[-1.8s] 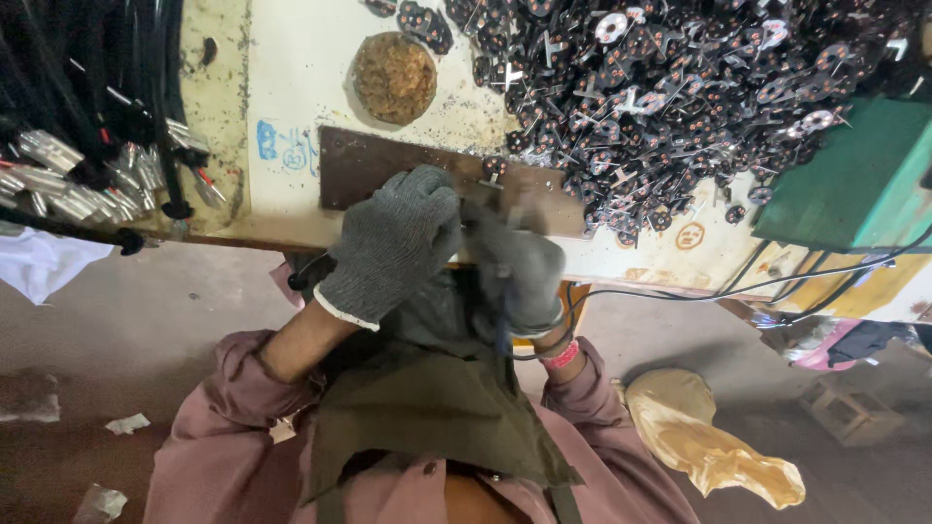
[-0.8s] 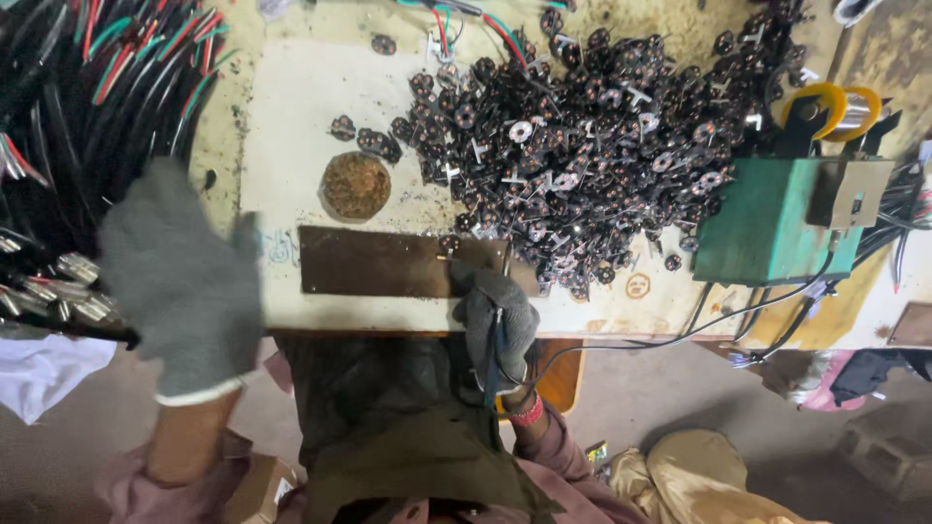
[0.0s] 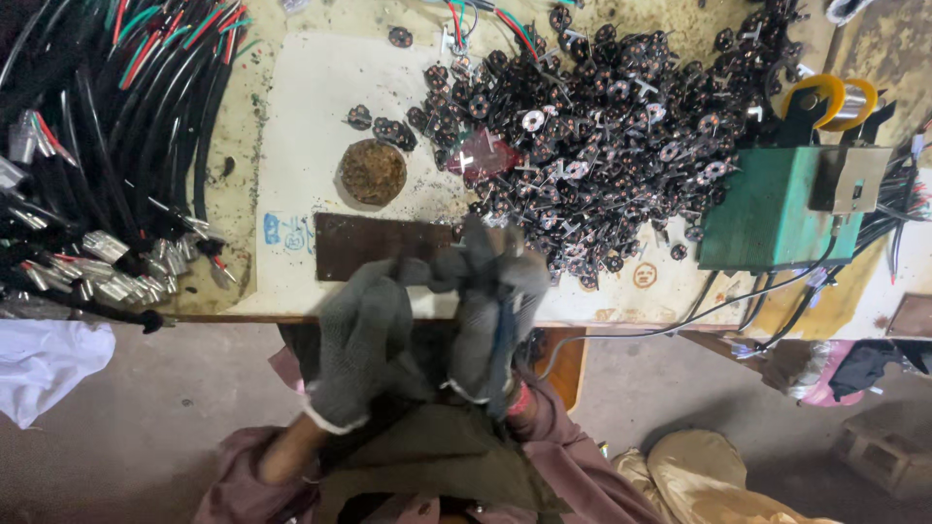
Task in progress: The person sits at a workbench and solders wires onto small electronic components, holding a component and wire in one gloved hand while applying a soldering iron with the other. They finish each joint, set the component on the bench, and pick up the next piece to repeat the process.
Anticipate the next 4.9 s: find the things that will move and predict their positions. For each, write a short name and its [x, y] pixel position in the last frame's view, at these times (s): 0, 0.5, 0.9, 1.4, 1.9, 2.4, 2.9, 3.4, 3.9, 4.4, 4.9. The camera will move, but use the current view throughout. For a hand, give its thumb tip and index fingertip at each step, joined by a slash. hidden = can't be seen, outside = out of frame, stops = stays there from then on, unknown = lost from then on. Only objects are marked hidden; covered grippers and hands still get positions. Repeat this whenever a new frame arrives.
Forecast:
blue-handled soldering iron: [505, 323] [547, 366] [503, 320] [510, 332] [506, 340] [512, 329] [485, 316] [484, 315] [476, 315] [503, 343] [502, 345]
black cable with red and green wires: [371, 313] [385, 295] [407, 305] [416, 306] [410, 324] [421, 324] [321, 252] [348, 274] [383, 289] [370, 302] [368, 307]
small round black component with metal tab: [459, 237] [459, 237] [459, 237] [459, 237] [459, 237] [459, 237] [451, 261] [439, 263] [422, 263] stops
left hand: [418, 319]/[402, 282] [394, 291]/[391, 286] [418, 309]/[411, 289] [425, 313]/[420, 292] [422, 325]/[425, 311] [431, 323]/[429, 315] [352, 227]/[339, 230] [370, 264]/[364, 262] [411, 276]/[401, 274] [413, 282]/[407, 282] [413, 287]/[407, 287]
right hand: [492, 308]/[502, 286] [497, 295]/[498, 286] [453, 302]/[482, 273] [450, 310]/[488, 278] [446, 319]/[470, 298] [456, 315]/[493, 280] [448, 280]/[462, 267] [438, 286]/[458, 264] [428, 305]/[462, 269] [466, 321]/[468, 303] [468, 329]/[472, 309]

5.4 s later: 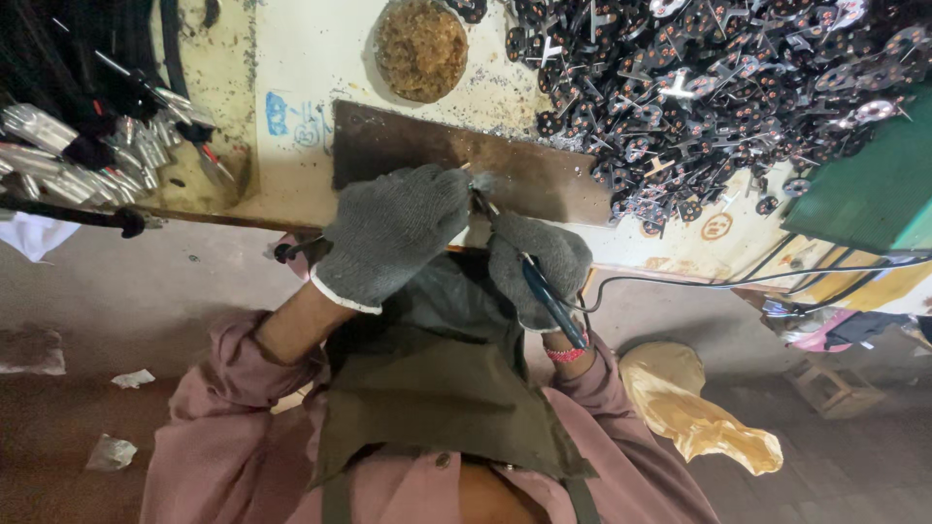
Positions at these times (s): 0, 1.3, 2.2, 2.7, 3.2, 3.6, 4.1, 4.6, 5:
blue-handled soldering iron: [536, 279] [532, 278] [592, 318] [538, 247] [527, 265] [542, 273] [547, 254] [552, 250] [564, 263]
black cable with red and green wires: [379, 218] [380, 221] [371, 218] [381, 212] [428, 213] [425, 220] [432, 208] [433, 209] [387, 200]
small round black component with metal tab: [472, 189] [471, 185] [471, 187] [473, 179] [471, 177] [463, 178] [454, 157] [459, 157] [411, 124]
left hand: [460, 207]/[455, 190] [456, 200]/[451, 198] [465, 199]/[451, 197] [465, 186]/[451, 180] [444, 212]/[443, 180] [454, 228]/[454, 216] [459, 214]/[455, 208] [456, 216]/[455, 208] [418, 185]/[412, 178]
right hand: [501, 249]/[510, 229] [496, 252]/[504, 221] [572, 262]/[573, 238] [499, 200]/[522, 193] [472, 236]/[495, 218] [486, 238]/[527, 220] [489, 223]/[528, 198] [487, 225]/[535, 185] [512, 218]/[546, 207]

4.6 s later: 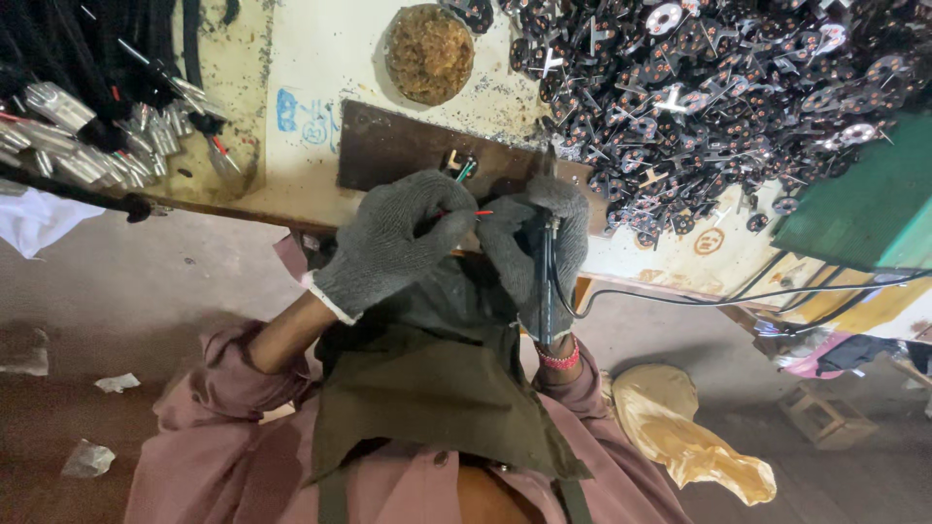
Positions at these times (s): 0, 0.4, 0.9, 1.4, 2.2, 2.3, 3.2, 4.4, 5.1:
blue-handled soldering iron: [549, 259] [560, 271] [537, 268] [518, 258] [514, 255] [541, 255] [521, 287] [532, 291] [529, 281]
black cable with red and green wires: [434, 214] [391, 201] [378, 194] [382, 219] [380, 218] [378, 217] [377, 223] stops
small round black component with metal tab: [462, 164] [416, 129] [401, 128] [467, 193] [469, 188] [468, 186] [471, 191] [476, 202] [471, 194]
left hand: [456, 222]/[455, 214] [421, 188]/[416, 181] [427, 175]/[416, 173] [454, 213]/[449, 198] [453, 198]/[443, 185] [455, 195]/[437, 190] [460, 204]/[450, 195] [461, 220]/[451, 201] [460, 213]/[450, 204]
right hand: [486, 233]/[534, 195] [511, 225]/[544, 215] [492, 220]/[523, 211] [478, 213]/[506, 187] [481, 220]/[507, 193] [503, 235]/[517, 214] [486, 261]/[502, 240] [488, 262]/[501, 242] [492, 255]/[504, 236]

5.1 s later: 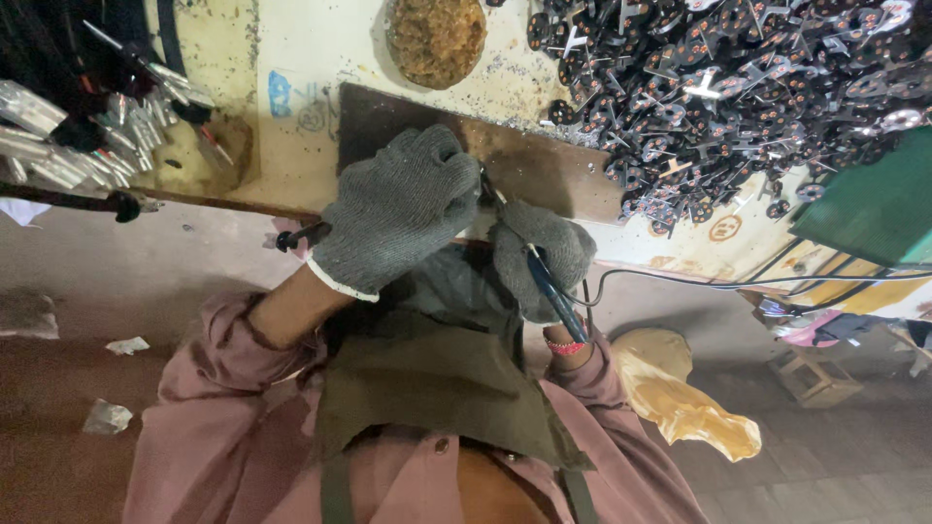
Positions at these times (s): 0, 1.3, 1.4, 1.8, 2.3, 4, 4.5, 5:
blue-handled soldering iron: [537, 265] [597, 251] [577, 257] [491, 253] [593, 253] hidden [551, 242] [572, 272]
black cable with red and green wires: [382, 208] [361, 203] [362, 198] [361, 197] [363, 200] hidden hidden hidden
small round black component with metal tab: [479, 175] [449, 157] [450, 156] [448, 158] [448, 156] hidden hidden hidden
small round black component with metal tab: hidden [534, 173] [537, 177] [513, 174] stops
left hand: [467, 195]/[457, 185] [432, 164]/[422, 168] [431, 158]/[419, 170] [425, 161]/[423, 165] [423, 156]/[415, 170] [682, 319]/[700, 275] unknown
right hand: [500, 237]/[512, 218] [562, 176]/[582, 156] [545, 186]/[582, 175] [496, 220]/[491, 190] [547, 191]/[591, 180] [555, 212]/[573, 183] [536, 194]/[549, 176] [560, 226]/[582, 193]

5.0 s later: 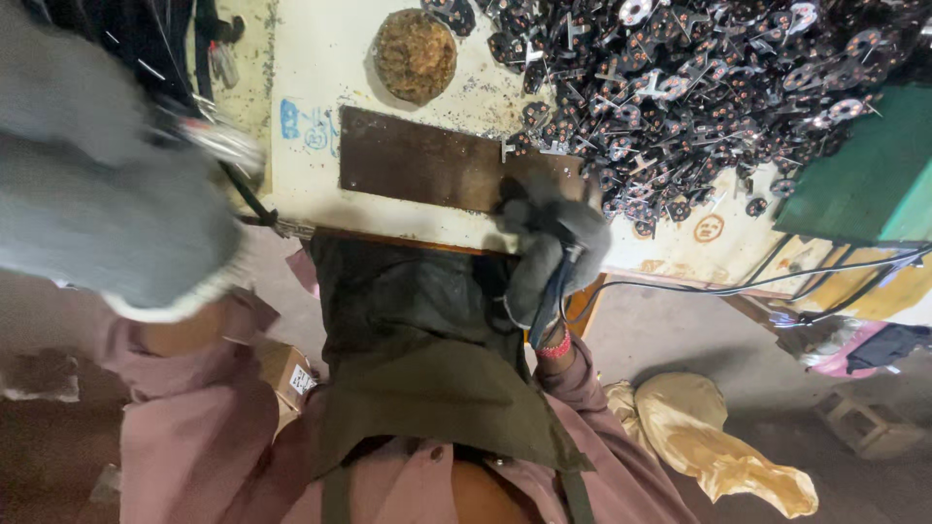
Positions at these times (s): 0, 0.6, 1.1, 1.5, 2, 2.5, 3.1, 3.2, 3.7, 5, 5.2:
blue-handled soldering iron: [561, 277] [558, 282] [537, 290] [552, 257] [525, 281] [553, 264] [555, 271] [545, 269] [511, 248] [519, 289] [522, 288]
black cable with red and green wires: [182, 131] [443, 256] [433, 223] [443, 234] [426, 233] [436, 248] [422, 235] [377, 169] [407, 206] [380, 227] [382, 227]
small round black component with metal tab: [515, 146] [515, 146] [515, 146] [515, 146] [515, 146] [515, 146] [515, 146] [515, 146] [468, 189] stops
left hand: [287, 104]/[256, 68] [442, 258]/[440, 246] [440, 224]/[441, 209] [454, 236]/[454, 218] [438, 243]/[440, 222] [455, 244]/[453, 229] [451, 205]/[442, 197] [421, 139]/[414, 137] [430, 202]/[420, 191] [460, 204]/[452, 201] [461, 204]/[454, 197]
right hand: [545, 233]/[562, 203] [518, 234]/[535, 235] [514, 245]/[521, 228] [485, 235]/[528, 207] [472, 246]/[505, 215] [489, 248]/[539, 203] [507, 215]/[547, 209] [499, 215]/[539, 208] [464, 217]/[502, 192] [483, 256]/[498, 242] [485, 256]/[500, 240]

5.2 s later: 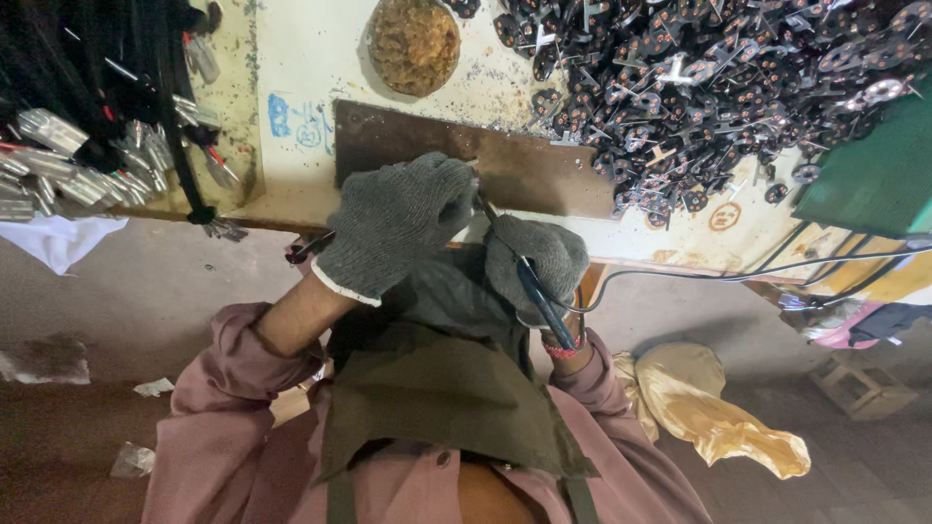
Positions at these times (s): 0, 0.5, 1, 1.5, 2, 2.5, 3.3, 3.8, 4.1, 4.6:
blue-handled soldering iron: [529, 279] [531, 276] [532, 276] [559, 258] [588, 315] [538, 248] [539, 268] [565, 243] [575, 257] [563, 253]
black cable with red and green wires: [382, 220] [384, 221] [384, 222] [382, 220] [373, 219] [376, 212] [425, 220] [438, 217] [387, 198] [352, 169]
small round black component with metal tab: [475, 185] [476, 181] [477, 183] [476, 179] [466, 186] [466, 181] [454, 174] [465, 180] [398, 123] [359, 88]
left hand: [465, 193]/[457, 186] [465, 199]/[461, 191] [463, 197]/[460, 192] [463, 192]/[460, 187] [457, 198]/[449, 193] [460, 189]/[444, 185] [445, 227]/[453, 207] [462, 222]/[466, 215] [422, 165]/[412, 166] [394, 139]/[388, 127]
right hand: [490, 246]/[505, 231] [492, 252]/[506, 230] [497, 251]/[511, 225] [539, 250]/[542, 214] [528, 277]/[535, 245] [482, 205]/[496, 190] [484, 234]/[518, 211] [497, 219]/[543, 197] [514, 209]/[560, 193] [509, 202]/[543, 182]

